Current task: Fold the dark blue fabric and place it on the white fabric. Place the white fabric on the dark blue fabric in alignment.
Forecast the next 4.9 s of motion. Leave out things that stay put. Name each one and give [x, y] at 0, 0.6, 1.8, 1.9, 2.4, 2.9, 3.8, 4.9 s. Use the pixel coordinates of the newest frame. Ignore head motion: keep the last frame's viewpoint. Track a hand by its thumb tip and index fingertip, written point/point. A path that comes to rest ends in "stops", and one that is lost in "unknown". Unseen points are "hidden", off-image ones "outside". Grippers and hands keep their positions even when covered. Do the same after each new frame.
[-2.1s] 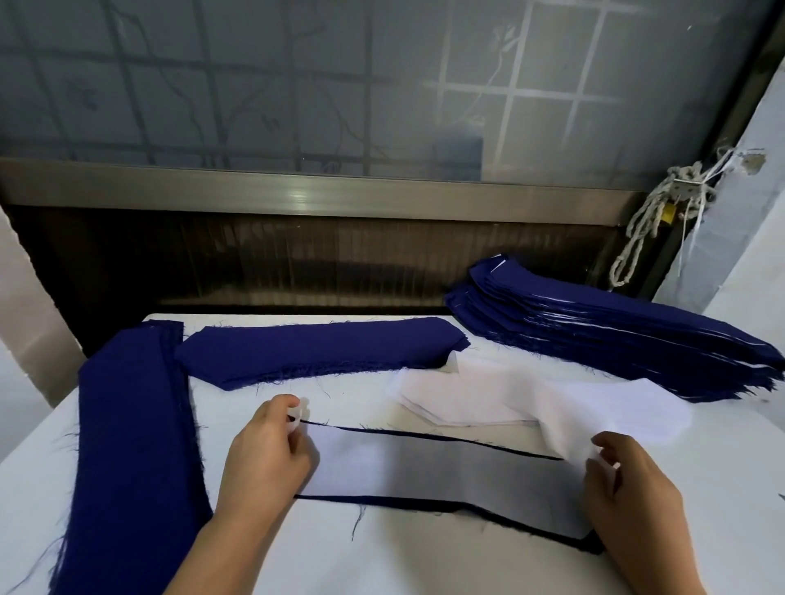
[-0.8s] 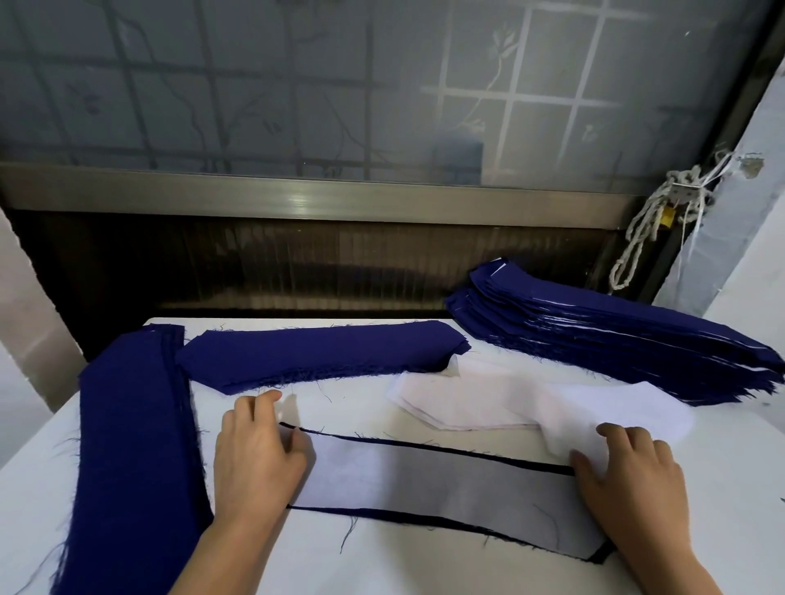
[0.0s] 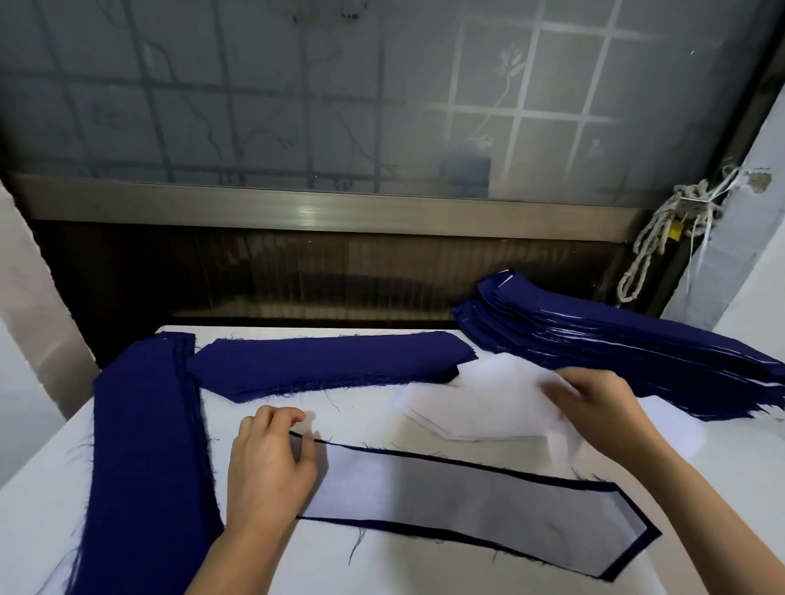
white fabric strip: [521, 399] [499, 502] [445, 496] [445, 496] [448, 487] stops
left hand: [305, 435]/[304, 420] [448, 451]/[457, 413] [290, 444]/[284, 464] [289, 445]/[290, 458] [286, 445]/[293, 422] [245, 361]/[228, 354] [252, 376]/[262, 381] [238, 361]/[222, 356]
right hand: [547, 387]/[570, 411] [434, 424]/[417, 440] [602, 496]/[596, 470] [605, 504]/[599, 475] [609, 486]/[607, 468] [616, 498]/[611, 478] [617, 510]/[611, 490] [615, 505]/[609, 488]

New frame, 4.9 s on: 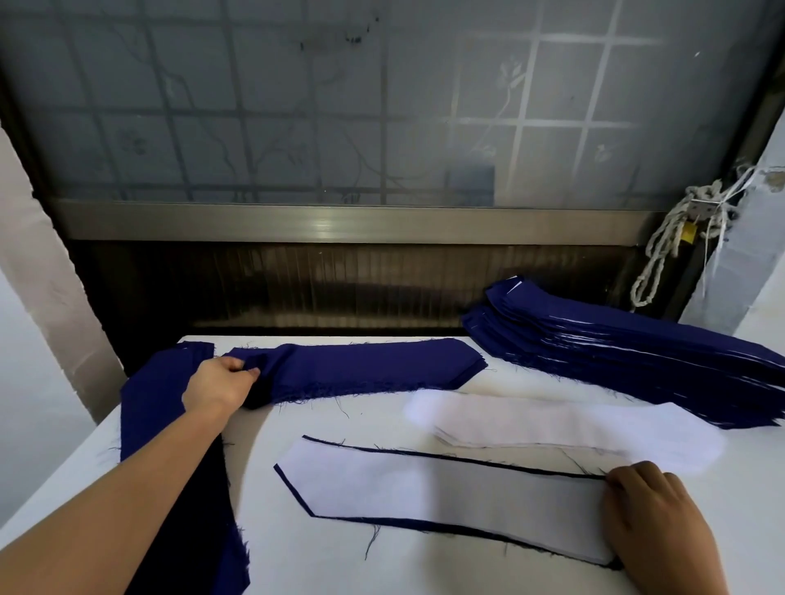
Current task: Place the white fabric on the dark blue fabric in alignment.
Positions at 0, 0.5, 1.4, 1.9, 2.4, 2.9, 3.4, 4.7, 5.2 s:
dark blue fabric strip: [356, 367] [375, 396] [440, 448] [453, 491] [453, 493] [454, 494] [456, 501] [184, 473] [165, 471]
left hand: [253, 369]/[238, 364] [372, 429]/[351, 432] [279, 410]/[270, 410] [305, 442]/[301, 449] [293, 445]/[290, 430] [321, 439]/[296, 453] [297, 467]/[305, 458] [175, 362]/[156, 326] [179, 374]/[169, 331]
right hand: [626, 514]/[619, 497] [495, 468]/[501, 427] [612, 456]/[615, 469] [616, 494]/[633, 514] [637, 504]/[637, 483] [591, 488]/[612, 503] [615, 492]/[611, 456] [329, 543]/[319, 536] unknown

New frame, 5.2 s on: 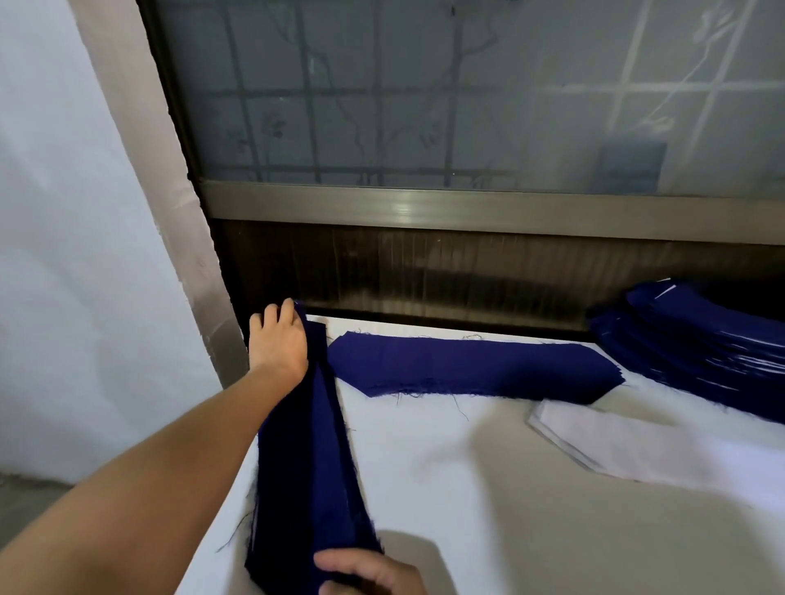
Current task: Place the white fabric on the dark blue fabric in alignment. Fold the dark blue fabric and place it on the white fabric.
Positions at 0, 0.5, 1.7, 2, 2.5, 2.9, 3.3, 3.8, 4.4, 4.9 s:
dark blue fabric strip: [472, 367] [472, 367] [477, 367] [477, 367] [598, 438] [619, 498] [613, 480] [626, 532] stops
left hand: [302, 352]/[294, 310] [324, 353]/[328, 340] [398, 360]/[382, 348] [394, 353]/[376, 340] [622, 533]/[647, 517] [501, 428]/[515, 416] [438, 410]/[441, 431] [433, 441]/[436, 434] [466, 451]/[468, 451] [466, 449]/[469, 456]

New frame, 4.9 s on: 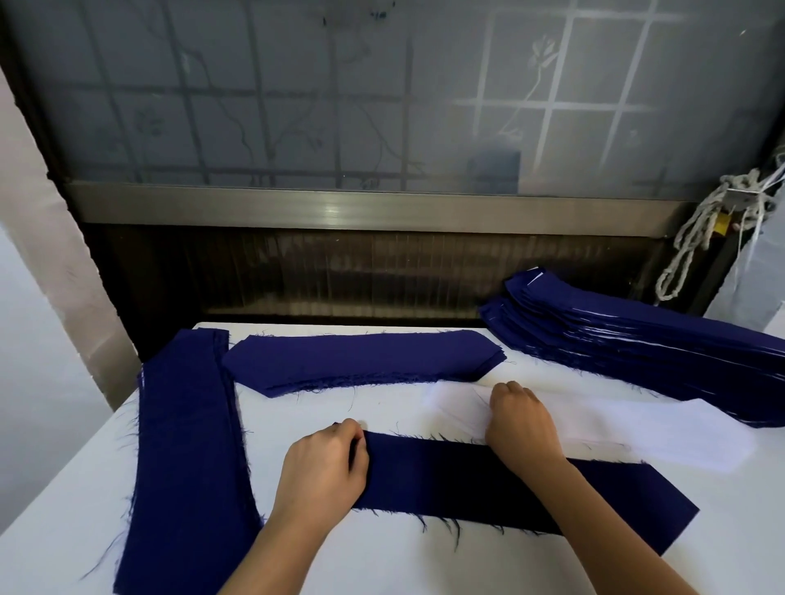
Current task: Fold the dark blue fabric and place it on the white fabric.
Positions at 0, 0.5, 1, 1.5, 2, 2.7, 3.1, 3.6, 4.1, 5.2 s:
right hand: [506, 413]/[495, 405] [491, 407]/[478, 391] [485, 411]/[469, 389] [476, 411]/[467, 398] [482, 396]/[487, 405] [499, 401]/[503, 410] [471, 416]/[470, 415] [484, 401]/[480, 405] [486, 406]/[481, 409] [502, 407]/[501, 413]

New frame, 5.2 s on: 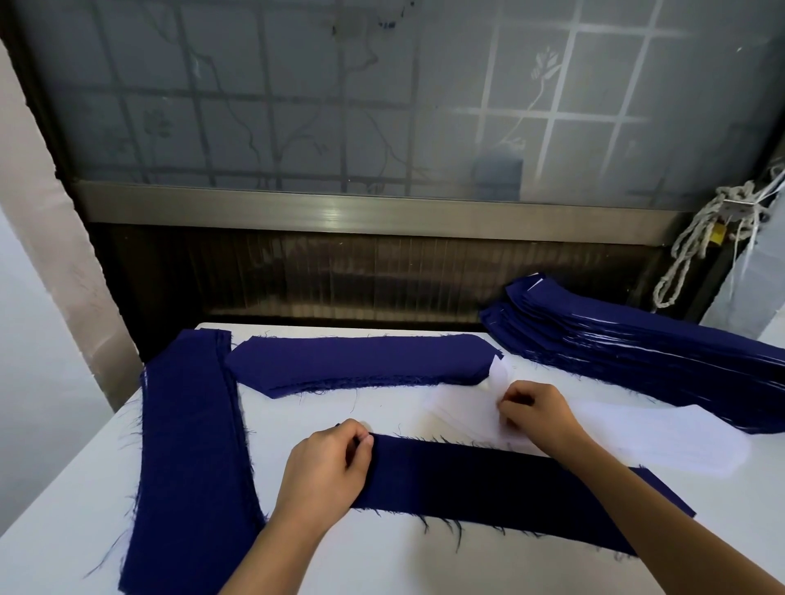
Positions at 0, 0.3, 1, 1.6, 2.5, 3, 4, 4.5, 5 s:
white fabric strip: [601, 428] [596, 428] [599, 429] [596, 425] [513, 458] [512, 456] [516, 457] [527, 496] [524, 494]
left hand: [365, 437]/[368, 449] [365, 437]/[368, 449] [365, 438]/[367, 451] [366, 437]/[368, 450] [361, 418]/[360, 461] [347, 420]/[358, 401] [327, 409]/[337, 432] [342, 425]/[346, 437] [343, 431]/[337, 449]
right hand: [503, 411]/[502, 416] [494, 419]/[488, 421] [502, 405]/[494, 408] [466, 410]/[470, 422] [396, 462]/[391, 486] [435, 455]/[409, 409] [642, 466]/[642, 447] [658, 505]/[661, 476] [669, 505]/[675, 480]

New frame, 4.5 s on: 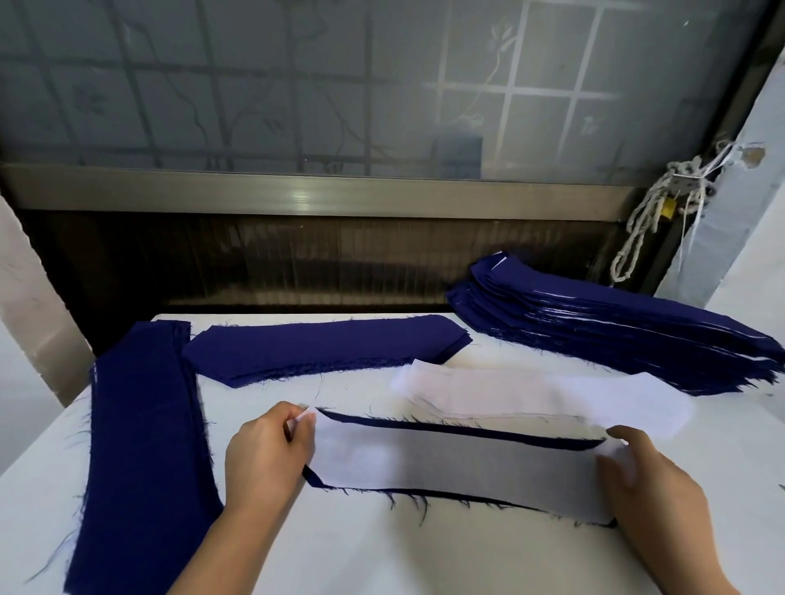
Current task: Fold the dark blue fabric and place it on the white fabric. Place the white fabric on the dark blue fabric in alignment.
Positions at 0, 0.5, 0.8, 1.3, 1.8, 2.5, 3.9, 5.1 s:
white fabric strip: [546, 394] [546, 394] [546, 394] [546, 394] [546, 398] [464, 445] [462, 462] [458, 461]
left hand: [304, 410]/[308, 422] [306, 416]/[300, 434] [310, 419]/[303, 406] [312, 415]/[309, 422] [309, 417]/[310, 423] [314, 398]/[340, 439] [311, 421]/[310, 434] [246, 345]/[227, 342]
right hand: [608, 467]/[611, 439] [618, 466]/[624, 443] [585, 441]/[586, 415] [439, 377]/[439, 378] [452, 374]/[443, 378] [357, 455]/[362, 455] [633, 458]/[628, 439] [624, 481]/[628, 454]

